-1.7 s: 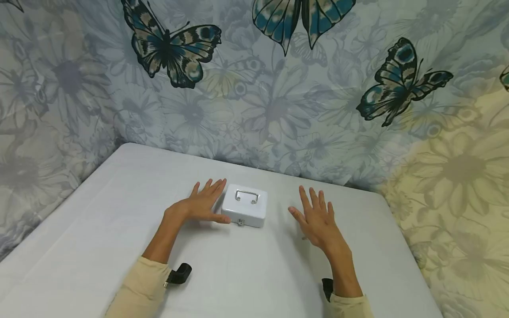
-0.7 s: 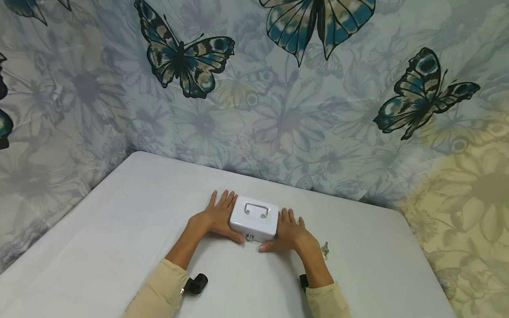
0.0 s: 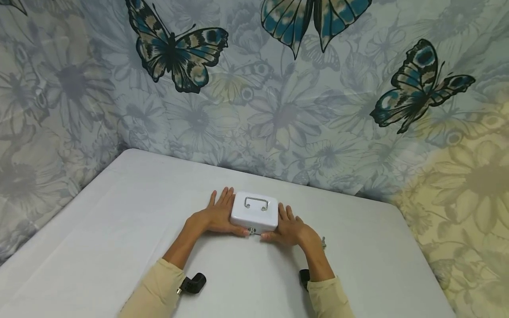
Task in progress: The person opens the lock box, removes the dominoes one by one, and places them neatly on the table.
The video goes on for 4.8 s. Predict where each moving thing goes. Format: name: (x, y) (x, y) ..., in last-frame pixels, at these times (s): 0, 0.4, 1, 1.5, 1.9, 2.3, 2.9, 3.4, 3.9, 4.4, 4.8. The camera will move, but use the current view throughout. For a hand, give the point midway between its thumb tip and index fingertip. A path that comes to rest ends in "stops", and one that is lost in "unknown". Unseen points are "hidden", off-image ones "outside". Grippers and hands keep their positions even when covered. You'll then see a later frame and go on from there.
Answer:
small keys on a ring: (324, 242) (324, 242) (324, 242) (324, 242) (324, 242) (321, 249) (322, 248) (318, 242) (318, 238) (315, 224) (312, 218)
left hand: (247, 212) (250, 206) (253, 204) stops
right hand: (276, 222) (276, 214) (279, 219) (302, 212) (329, 232) (335, 248) (332, 244) (329, 245) (328, 240) (323, 229) (320, 222)

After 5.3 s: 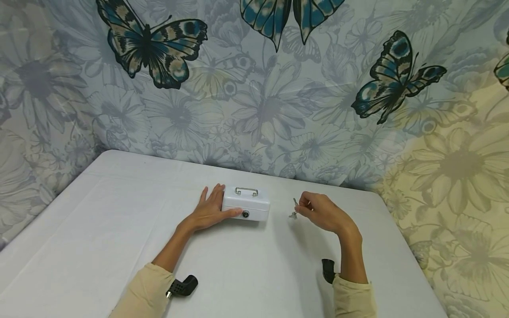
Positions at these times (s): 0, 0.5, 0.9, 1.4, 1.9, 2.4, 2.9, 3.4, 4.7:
small keys on a ring: (294, 210) (282, 214) (261, 221) (248, 222) (247, 223) stops
right hand: (306, 212) (293, 215) (271, 225) (260, 228) (261, 222) (252, 222) (254, 221) (261, 220) (256, 222)

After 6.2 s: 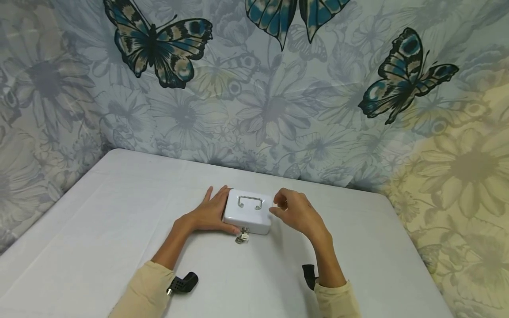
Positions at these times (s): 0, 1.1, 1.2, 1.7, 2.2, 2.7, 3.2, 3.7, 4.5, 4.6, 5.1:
right hand: (280, 210) (269, 217) (269, 217) (275, 202) (282, 183) (281, 185) (283, 189) (274, 208) (273, 212) stops

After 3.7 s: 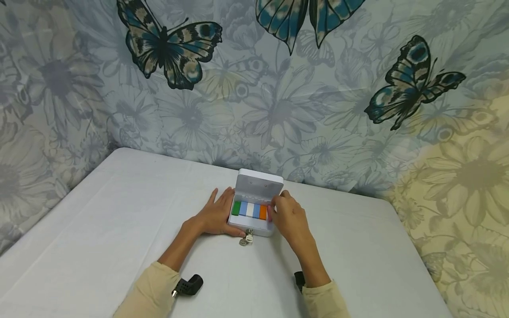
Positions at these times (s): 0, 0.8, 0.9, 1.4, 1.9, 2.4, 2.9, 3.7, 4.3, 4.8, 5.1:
pink domino: (270, 214) (267, 211) (267, 211) (266, 209) (264, 204) (270, 201) (278, 196) (290, 210) (286, 219) stops
right hand: (278, 210) (277, 214) (277, 216) (277, 215) (277, 204) (280, 199) (287, 197) (296, 210) (294, 218) (296, 217) (298, 214)

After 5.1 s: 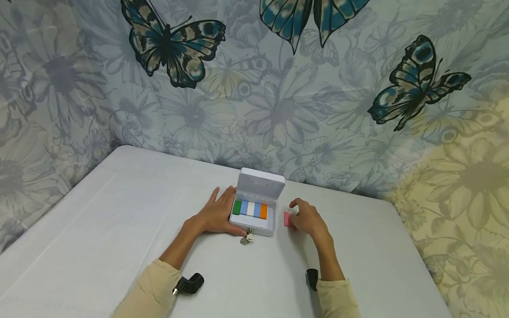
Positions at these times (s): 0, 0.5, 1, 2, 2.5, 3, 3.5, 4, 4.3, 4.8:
orange domino: (263, 211) (263, 211) (263, 211) hidden hidden (262, 213) (261, 213) (265, 207) (271, 202) (271, 203)
right hand: (299, 214) (298, 207) (280, 203) (267, 216) (265, 219) (266, 214) (266, 215) (265, 205) (273, 203) (278, 204)

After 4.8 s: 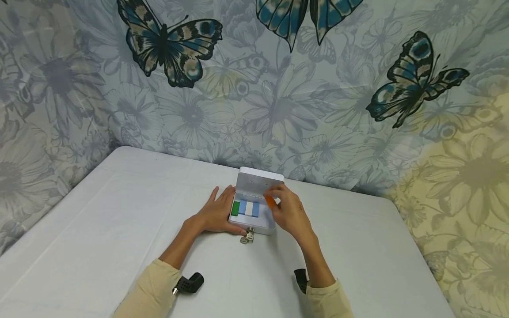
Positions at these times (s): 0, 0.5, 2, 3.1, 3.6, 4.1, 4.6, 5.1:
orange domino: (270, 201) (272, 201) (296, 216) stops
right hand: (277, 203) (277, 203) (303, 218) (299, 218) (299, 217) (294, 209) (277, 209) (263, 214)

